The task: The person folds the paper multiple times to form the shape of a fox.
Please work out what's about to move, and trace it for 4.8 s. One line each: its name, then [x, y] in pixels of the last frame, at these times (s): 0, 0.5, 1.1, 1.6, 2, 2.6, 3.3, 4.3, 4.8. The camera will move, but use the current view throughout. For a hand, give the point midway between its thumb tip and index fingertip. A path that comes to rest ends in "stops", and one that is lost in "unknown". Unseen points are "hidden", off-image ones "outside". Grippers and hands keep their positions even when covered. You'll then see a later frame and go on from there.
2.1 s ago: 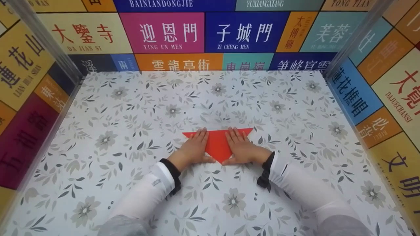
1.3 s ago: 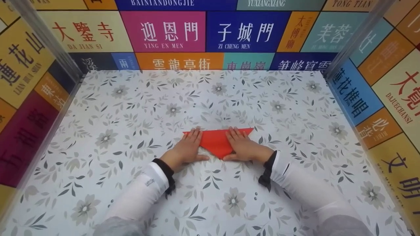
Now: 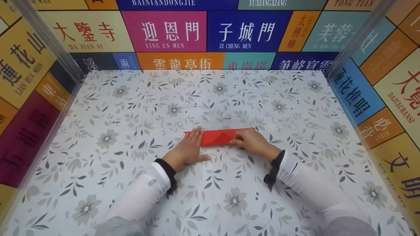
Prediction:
right hand: [236, 140] [234, 129] [235, 128] [234, 129] [234, 129] stops

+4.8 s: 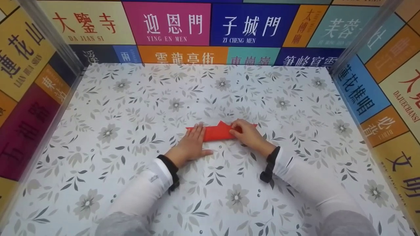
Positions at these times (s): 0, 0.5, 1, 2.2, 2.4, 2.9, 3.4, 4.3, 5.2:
right hand: [235, 128] [235, 132] [235, 132] [229, 129] [229, 129] [226, 130] stops

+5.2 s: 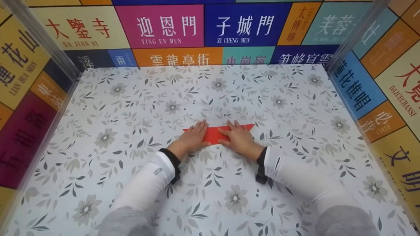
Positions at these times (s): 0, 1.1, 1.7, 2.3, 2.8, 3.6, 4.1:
right hand: [223, 132] [229, 130] [241, 128] unknown

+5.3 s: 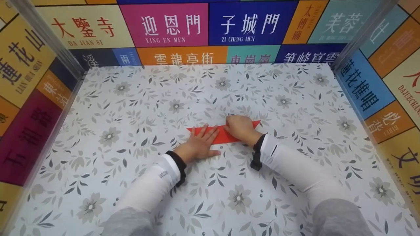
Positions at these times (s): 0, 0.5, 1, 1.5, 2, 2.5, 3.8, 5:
right hand: [232, 124] [232, 123] [243, 129] [242, 133] [238, 130] [234, 130] [231, 136] [230, 136]

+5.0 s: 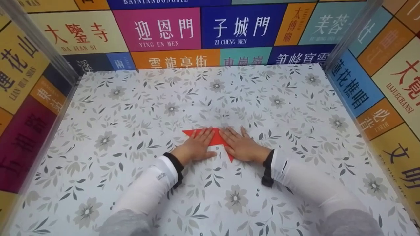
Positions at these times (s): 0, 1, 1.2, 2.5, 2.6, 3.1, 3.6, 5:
right hand: [225, 137] [239, 146] [243, 148] [224, 134] [224, 134] unknown

